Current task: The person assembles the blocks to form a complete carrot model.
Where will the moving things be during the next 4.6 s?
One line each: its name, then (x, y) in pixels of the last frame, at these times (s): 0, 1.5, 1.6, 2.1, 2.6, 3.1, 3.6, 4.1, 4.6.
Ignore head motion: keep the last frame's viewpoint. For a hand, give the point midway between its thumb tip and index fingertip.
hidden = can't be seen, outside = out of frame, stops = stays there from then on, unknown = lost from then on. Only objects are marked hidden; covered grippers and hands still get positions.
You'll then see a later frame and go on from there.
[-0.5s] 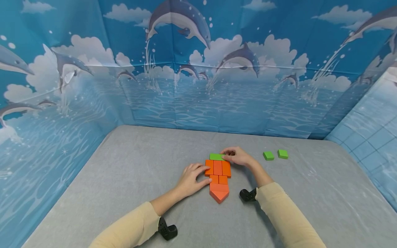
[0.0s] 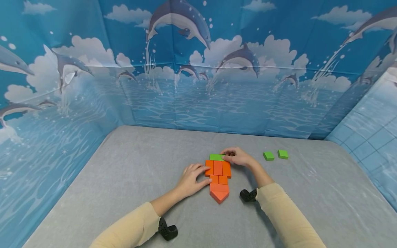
small green square block: (283, 154) (283, 154) (283, 154) (265, 144) (234, 148) (228, 151) stops
right hand: (228, 156) (291, 153) (291, 153) (273, 144) (242, 149) (235, 152) (235, 152) (236, 152) (259, 146)

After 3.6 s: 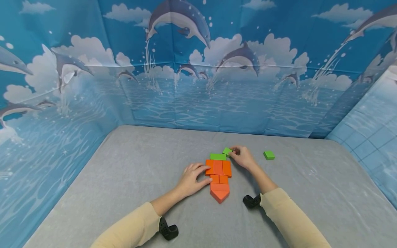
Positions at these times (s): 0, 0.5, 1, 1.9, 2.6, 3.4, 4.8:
small green square block: (269, 155) (269, 155) (269, 155) (269, 155) (241, 141) (212, 147) (208, 151)
right hand: (236, 152) (236, 152) (260, 145) (277, 153) (248, 140) (218, 146) (215, 149)

